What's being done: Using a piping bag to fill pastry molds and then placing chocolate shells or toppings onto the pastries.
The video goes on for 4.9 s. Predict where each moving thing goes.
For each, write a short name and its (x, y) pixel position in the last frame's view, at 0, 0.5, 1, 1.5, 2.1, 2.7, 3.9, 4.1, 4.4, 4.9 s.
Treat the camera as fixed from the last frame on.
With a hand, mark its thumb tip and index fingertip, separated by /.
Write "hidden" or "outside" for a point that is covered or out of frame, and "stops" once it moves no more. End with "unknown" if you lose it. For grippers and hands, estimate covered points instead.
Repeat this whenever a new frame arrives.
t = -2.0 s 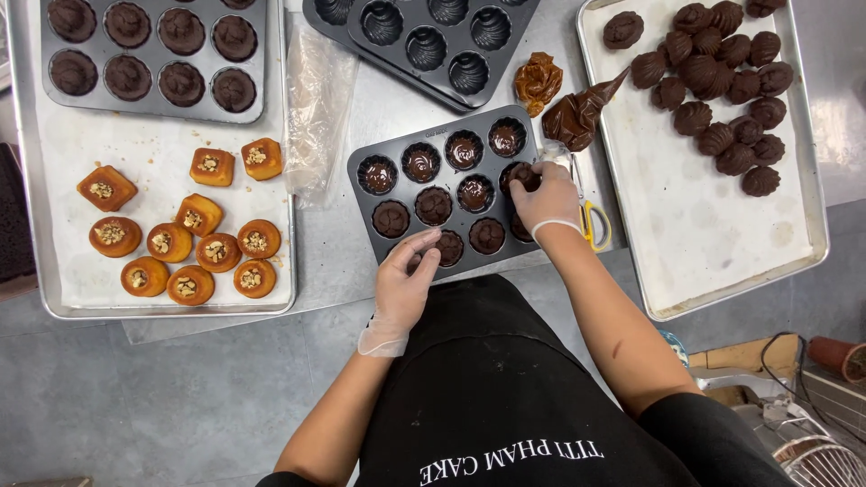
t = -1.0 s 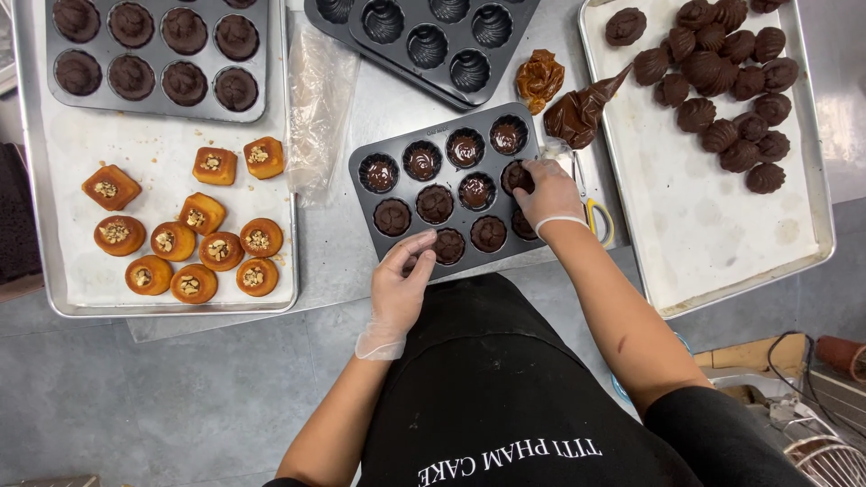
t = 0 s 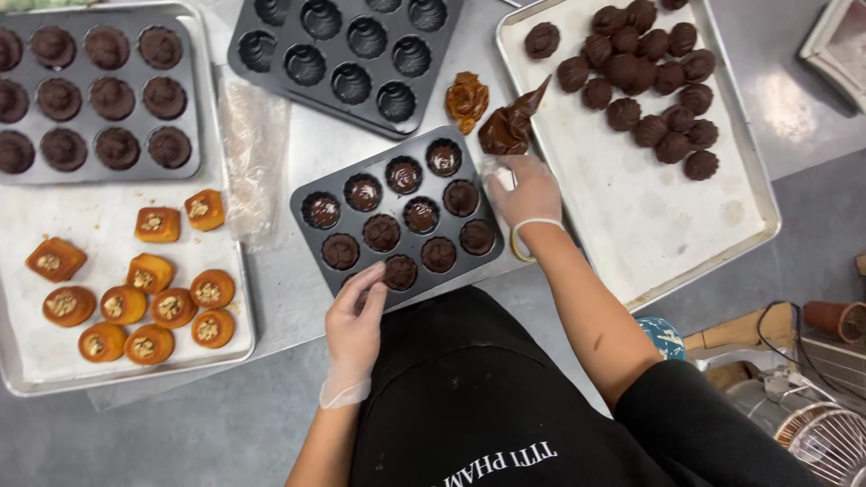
chocolate shell-shaped cake: (622, 114) (618, 113) (485, 252) (386, 273) (407, 275) (430, 210) (423, 206) (423, 215) stops
left hand: (382, 285)/(382, 268) (399, 288)/(399, 271) (429, 265)/(455, 252) (365, 274)/(384, 247) (330, 292)/(351, 270) (302, 286)/(322, 273) (301, 282)/(321, 271) (320, 285)/(333, 273) (399, 270)/(397, 246) (421, 226)/(413, 200)
right hand: (497, 176)/(508, 159) (598, 130)/(632, 98) (487, 271)/(480, 218) (398, 295)/(404, 249) (435, 272)/(412, 252) (429, 215)/(444, 192) (426, 214)/(445, 186) (488, 207)/(501, 193) (609, 212)/(617, 210) (669, 174)/(711, 154)

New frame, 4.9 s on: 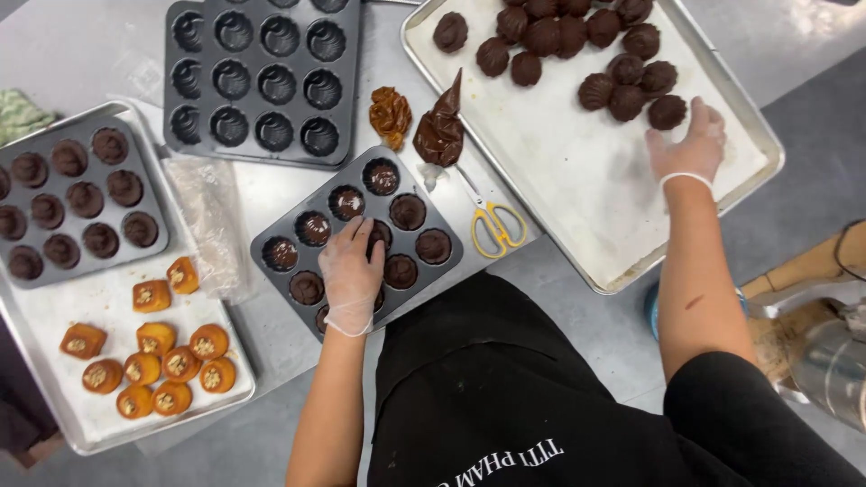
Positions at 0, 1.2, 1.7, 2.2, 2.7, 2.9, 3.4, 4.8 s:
chocolate shell-shaped cake: (666, 112) (681, 112) (461, 241) (360, 283) (356, 290) (361, 285) (381, 272) (389, 172)
left hand: (381, 245)/(368, 222) (391, 240)/(377, 211) (414, 269)/(414, 244) (363, 298)/(358, 266) (379, 309)/(356, 281) (382, 303)/(361, 274) (389, 276)/(387, 248) (320, 287)/(339, 273)
right hand: (650, 134)/(694, 102) (659, 123)/(695, 101) (493, 230)/(455, 226) (404, 267)/(388, 248) (410, 262)/(383, 253) (413, 266)/(388, 261) (411, 279)/(417, 252) (396, 176)/(411, 149)

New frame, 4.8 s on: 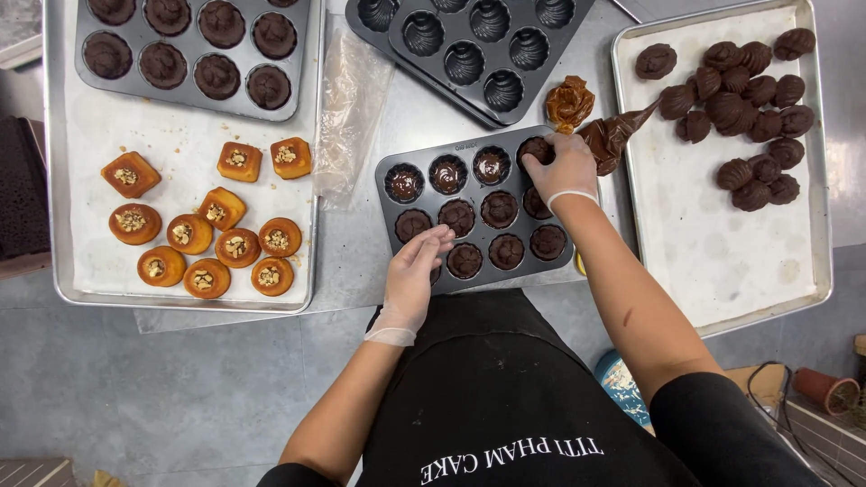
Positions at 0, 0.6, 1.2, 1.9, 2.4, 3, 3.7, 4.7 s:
chocolate shell-shaped cake: (733, 174) (733, 174) (733, 174) (733, 174) (733, 174) (720, 160) (568, 244) (446, 267)
left hand: (433, 237)/(446, 229) (431, 240)/(446, 232) (431, 242)/(446, 235) (435, 245)/(449, 237) (436, 251)/(447, 240) (485, 254)/(491, 244) (523, 250)/(527, 230) (435, 300)/(429, 256)
right hand: (527, 158)/(549, 138) (541, 167)/(540, 131) (532, 161)/(539, 130) (528, 157)/(538, 128) (728, 166)/(766, 157) (703, 169)/(742, 141) (595, 256)/(565, 219) (473, 265)/(440, 249)

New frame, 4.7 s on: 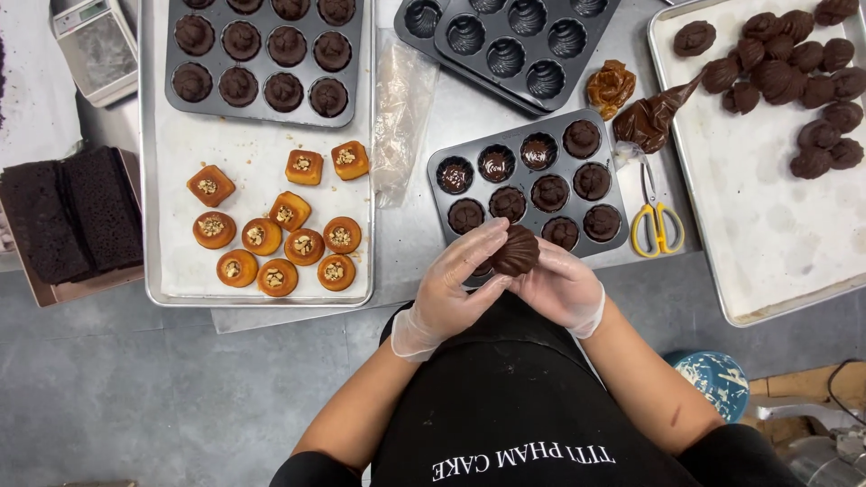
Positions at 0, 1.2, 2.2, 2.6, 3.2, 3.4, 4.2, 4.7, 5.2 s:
chocolate shell-shaped cake: (513, 250) (533, 152) (524, 156) (522, 154) (521, 151) (519, 149) (529, 145) stops
chocolate shell-shaped cake: (810, 162) (810, 162) (810, 162) (810, 162) (810, 162) (810, 162) (809, 172) (623, 216) (497, 234)
left hand: (507, 279)/(506, 234) (439, 238)/(433, 211) (424, 249)/(421, 227) (424, 248)/(420, 226) (426, 246)/(422, 224) (425, 249)/(421, 227) (468, 248)/(465, 226) (509, 247)/(515, 230) (473, 237)/(495, 216)
right hand: (538, 248)/(505, 236) (532, 160)/(553, 143) (519, 168)/(535, 141) (520, 164)/(528, 140) (518, 161)/(526, 138) (518, 159)/(527, 137) (788, 174)/(833, 167) (651, 227)/(625, 197) (517, 255)/(521, 215)

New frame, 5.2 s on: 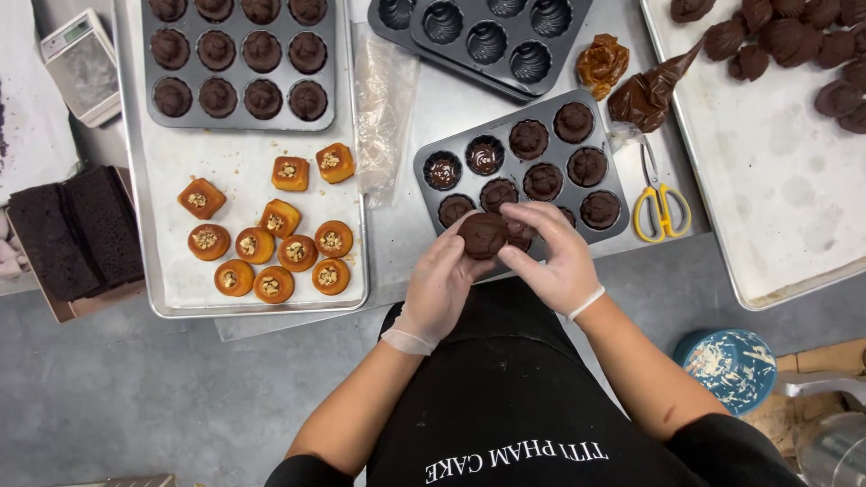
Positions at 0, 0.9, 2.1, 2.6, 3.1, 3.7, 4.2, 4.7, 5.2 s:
chocolate shell-shaped cake: (483, 234) (447, 238) (470, 152) (469, 154) (475, 158) (475, 150) (466, 149) (468, 149) (470, 156)
left hand: (458, 238)/(481, 216) (438, 239)/(446, 219) (395, 237)/(411, 225) (378, 241)/(396, 230) (382, 241)/(400, 231) (379, 244)/(397, 233) (380, 243)/(399, 233) (382, 242)/(399, 232) (397, 244)/(411, 236)
right hand: (504, 254)/(507, 214) (464, 265)/(475, 235) (474, 150)/(496, 139) (494, 141)/(481, 147) (482, 154)/(493, 148) (465, 154)/(496, 141) (471, 163)/(471, 130) (470, 164)/(471, 132) (544, 150)/(546, 139)

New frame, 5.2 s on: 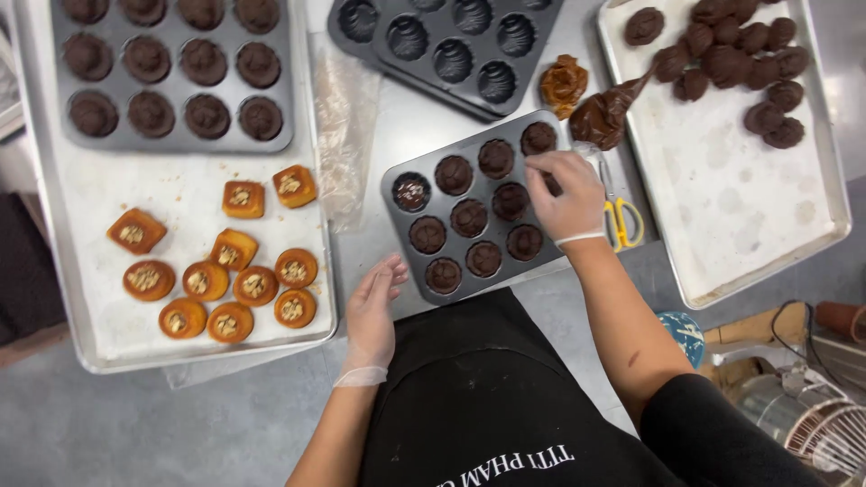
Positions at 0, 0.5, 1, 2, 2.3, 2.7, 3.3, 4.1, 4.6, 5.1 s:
chocolate shell-shaped cake: (690, 84) (690, 84) (702, 99) (442, 283) (445, 291) (418, 253) (412, 227) (411, 192) stops
left hand: (386, 270)/(398, 259) (421, 255)/(430, 245) (445, 256)/(452, 245) (450, 299)/(435, 262) (439, 309)/(436, 277) (422, 263)/(413, 229) (396, 246)/(398, 224) (364, 274)/(374, 260) stops
right hand: (533, 171)/(535, 161) (689, 118)/(721, 102) (708, 102)/(709, 96) (473, 288)/(449, 257) (467, 288)/(437, 258) (436, 274)/(439, 230) (418, 237)/(429, 205) (409, 205)/(431, 179) (410, 207)/(421, 175) (408, 203)/(417, 174)

